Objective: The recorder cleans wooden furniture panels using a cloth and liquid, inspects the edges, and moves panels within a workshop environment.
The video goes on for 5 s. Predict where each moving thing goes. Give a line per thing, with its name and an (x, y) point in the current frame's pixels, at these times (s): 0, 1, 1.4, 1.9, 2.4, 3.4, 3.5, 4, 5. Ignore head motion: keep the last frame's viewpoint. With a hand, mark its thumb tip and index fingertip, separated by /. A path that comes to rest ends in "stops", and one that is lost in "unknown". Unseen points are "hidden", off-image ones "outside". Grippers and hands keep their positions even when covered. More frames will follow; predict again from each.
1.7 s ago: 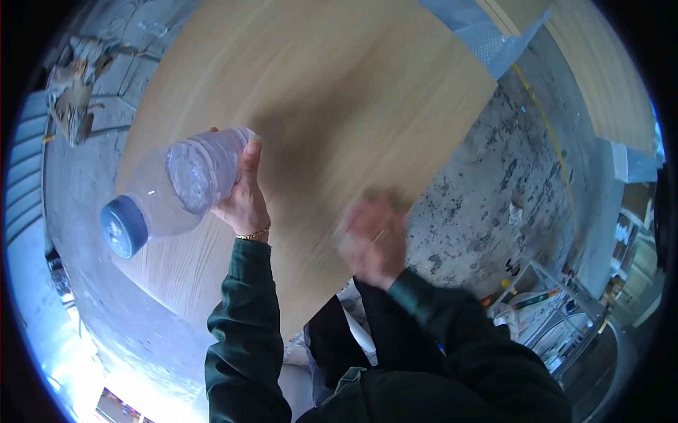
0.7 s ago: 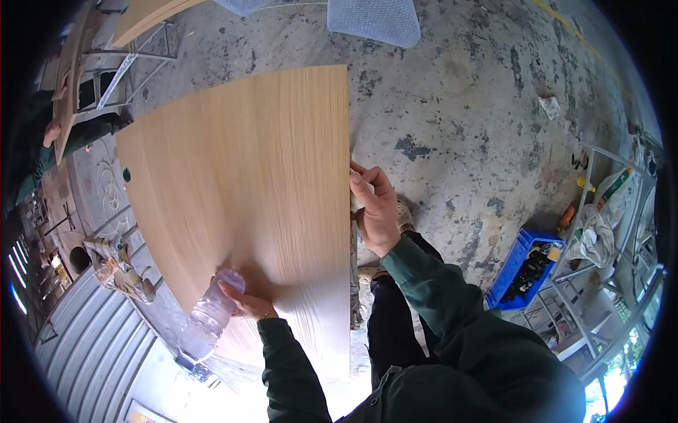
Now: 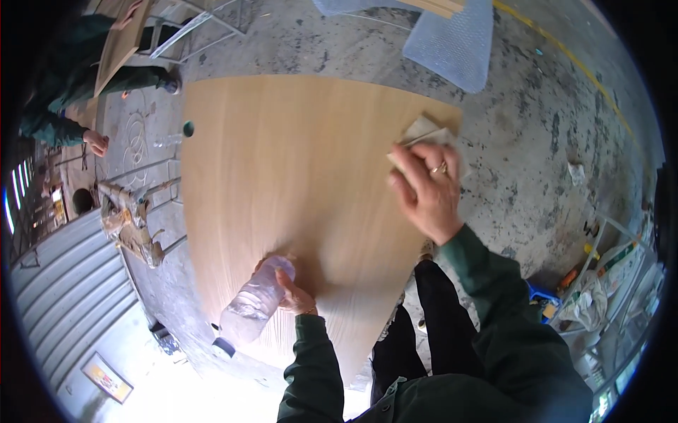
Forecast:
clear plastic bottle with blue cap: (254, 302) (263, 299) (266, 298) (267, 261) (424, 353) (546, 283) (545, 281) (535, 278) hidden
folded off-white cloth: (427, 141) (416, 95) (449, 195) (210, 298) (465, 330) hidden hidden hidden hidden
right hand: (396, 178)/(401, 149) (408, 101)/(415, 87) (452, 190)/(462, 160) (231, 320)/(226, 309) (404, 375)/(448, 345) (550, 285)/(553, 292) (548, 284)/(551, 291) (542, 289)/(545, 293) (515, 299)/(518, 289)

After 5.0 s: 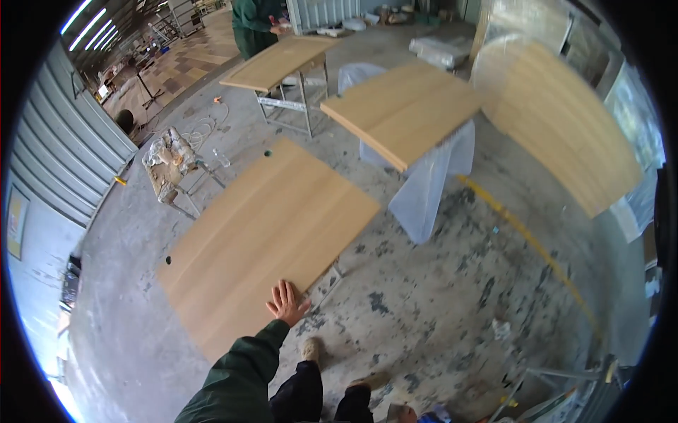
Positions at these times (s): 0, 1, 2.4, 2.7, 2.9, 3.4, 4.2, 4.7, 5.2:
folded off-white cloth: hidden hidden (345, 156) (387, 122) (371, 135) (389, 93) (448, 205) (460, 214) (444, 231)
wooden panel with two round holes: (265, 243) (263, 258) (233, 240) (213, 203) (209, 227) (179, 241) (276, 297) (289, 309) (305, 310)
left hand: (315, 304)/(291, 283) (234, 354)/(235, 357) (176, 329)/(161, 323) (115, 311)/(123, 309) (111, 336)/(117, 328) (92, 356)/(104, 344) outside/(204, 420) (209, 397)/(236, 410) (206, 379)/(207, 382)
right hand: (403, 411)/(407, 405) (438, 296)/(442, 298) (348, 137)/(349, 144) (379, 111)/(376, 108) (366, 117)/(362, 118) (385, 92)/(381, 94) (437, 199)/(430, 196) (446, 207)/(439, 198) (437, 224)/(440, 221)

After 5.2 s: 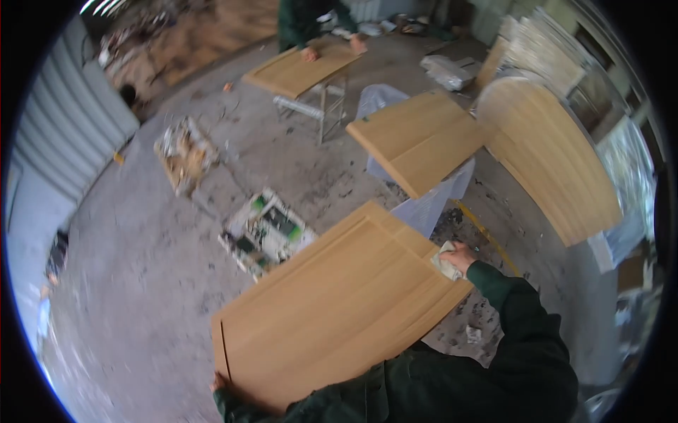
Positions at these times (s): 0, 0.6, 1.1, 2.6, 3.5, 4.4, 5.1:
folded off-white cloth: (447, 261) (495, 234) (512, 217) (486, 125) (476, 137) stops
wooden panel with two round holes: (334, 312) (421, 245) (460, 186) (443, 101) (432, 114) (422, 133) (422, 134)
left hand: (219, 368)/(217, 371) (226, 322)/(222, 328) (284, 245)/(274, 263) (370, 169)/(370, 185) (370, 195)/(372, 208) (395, 199)/(393, 211) (400, 220)/(402, 224)
right hand: (443, 256)/(445, 253) (490, 227)/(489, 228) (507, 207)/(507, 208) (482, 120)/(481, 120) (473, 127)/(474, 133) (476, 133)/(475, 140) (472, 127)/(477, 131)

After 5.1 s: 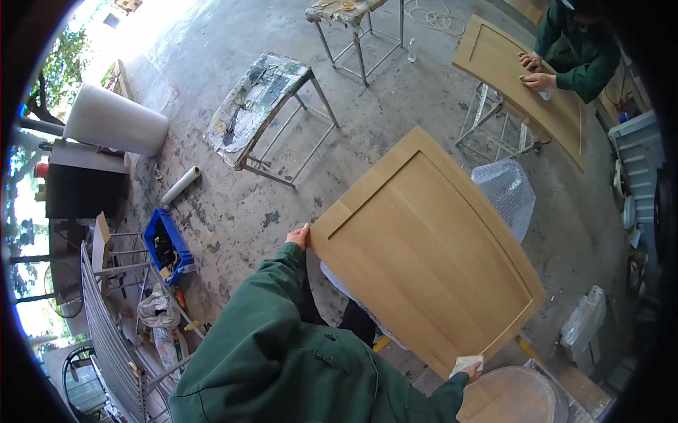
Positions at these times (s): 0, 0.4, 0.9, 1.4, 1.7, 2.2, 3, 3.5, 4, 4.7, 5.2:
folded off-white cloth: (466, 366) (395, 279) (226, 127) (281, 80) (278, 88) (296, 95) (291, 102) stops
wooden panel with two round holes: (432, 254) (487, 171) stops
cotton swab: hidden hidden hidden hidden hidden hidden hidden (371, 5) (353, 10) stops
left hand: (307, 223)/(311, 229) (304, 215)/(312, 218) (232, 120)/(247, 115) (288, 76)/(289, 78) (287, 87)/(280, 86) (301, 93)/(282, 97) (300, 97)/(282, 104) (302, 91)/(282, 101) (301, 93)/(283, 101) (300, 91)/(283, 101) (297, 96)/(283, 103)
right hand: (481, 360)/(477, 366) (407, 273)/(413, 276) (225, 136)/(231, 113) (329, 53)/(331, 53) (367, 11)/(368, 14) (376, 8)/(379, 10) (378, 13)/(379, 13) (370, 5)/(372, 6) (356, 10)/(357, 9) stops

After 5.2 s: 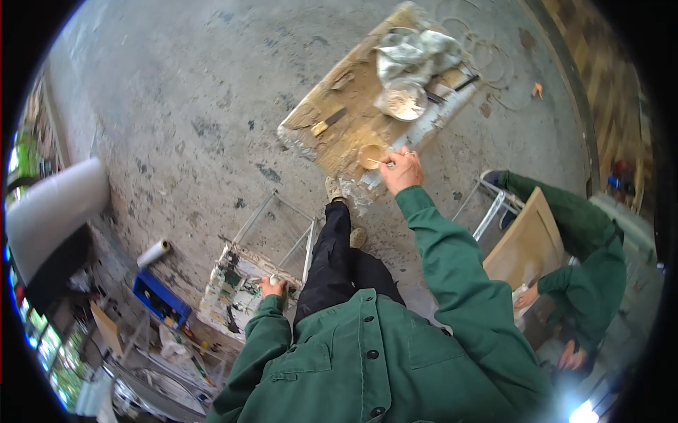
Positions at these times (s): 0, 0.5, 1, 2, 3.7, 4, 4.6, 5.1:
folded off-white cloth: (273, 280) hidden hidden (332, 312) (376, 355) stops
cotton swab: (375, 162) (406, 285) (421, 378) (406, 372) (409, 338) (401, 350) stops
left hand: (284, 281)/(268, 277) (263, 262)/(263, 262) (257, 258)/(256, 248) (333, 318)/(338, 310) (377, 356)/(387, 344) stops
right hand: (382, 163)/(385, 163) (424, 266)/(424, 265) (419, 381)/(421, 379) (403, 375)/(402, 373) (410, 342)/(410, 342) (403, 353)/(405, 354) stops

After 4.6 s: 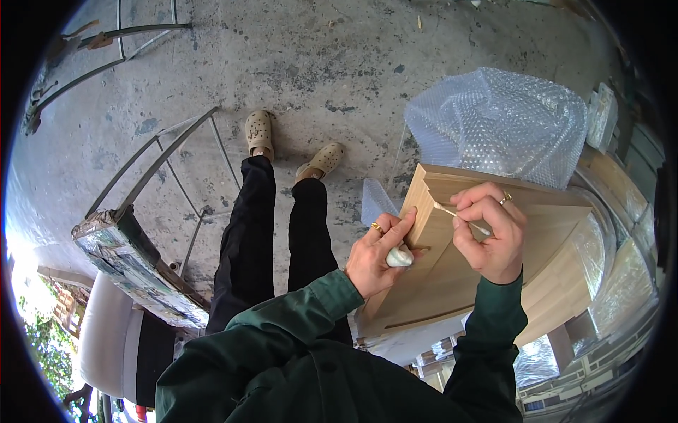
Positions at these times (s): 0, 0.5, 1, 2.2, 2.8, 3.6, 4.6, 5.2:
folded off-white cloth: (399, 256) (397, 256) (394, 255) (400, 225) (390, 237) (399, 251) (345, 274) (226, 295)
cotton swab: (450, 211) (451, 213) (463, 213) hidden (475, 190) (444, 214) (502, 223) (450, 310)

